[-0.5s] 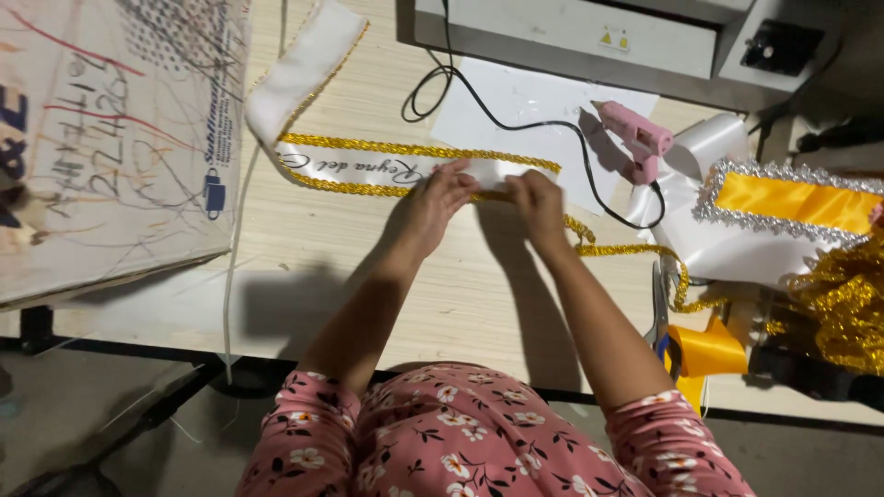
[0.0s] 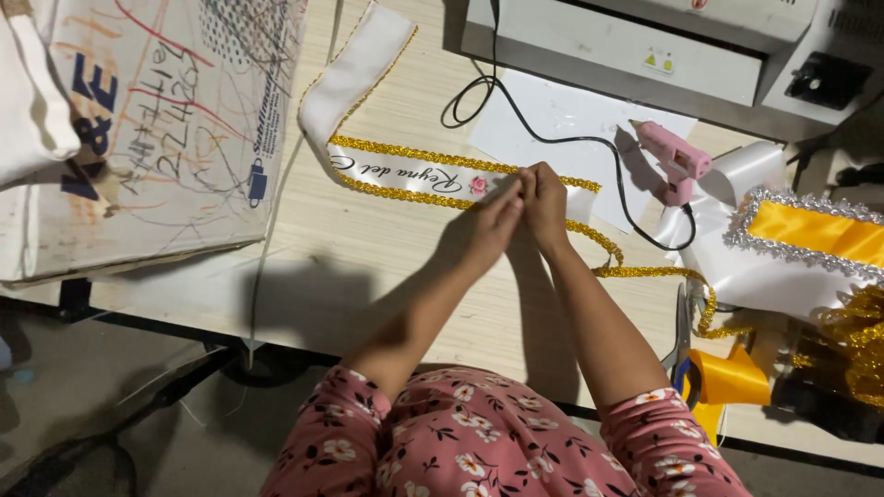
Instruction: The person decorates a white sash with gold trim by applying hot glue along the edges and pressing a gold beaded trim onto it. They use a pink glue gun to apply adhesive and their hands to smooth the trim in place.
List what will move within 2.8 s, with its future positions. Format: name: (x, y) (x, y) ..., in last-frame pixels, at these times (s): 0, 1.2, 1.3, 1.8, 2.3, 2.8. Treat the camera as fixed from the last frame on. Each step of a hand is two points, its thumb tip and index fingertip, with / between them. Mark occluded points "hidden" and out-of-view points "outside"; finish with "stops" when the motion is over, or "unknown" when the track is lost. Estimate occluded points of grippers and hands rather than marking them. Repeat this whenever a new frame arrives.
white sash with gold edging: (407, 174) (415, 182) (416, 181) (421, 180) (359, 160) (411, 131)
gold beaded trim strand: (628, 272) (590, 269) (591, 267) (593, 268) (564, 316) (564, 316)
left hand: (517, 204)/(517, 189) (423, 179)/(407, 161) (378, 174)/(348, 153) (363, 153)/(324, 121) (295, 84)/(245, 24) (434, 115)/(352, 35)
right hand: (521, 169)/(521, 183) (580, 222)/(581, 227) (588, 223)/(590, 229) (600, 232)/(622, 207) (542, 196)/(598, 145) outside

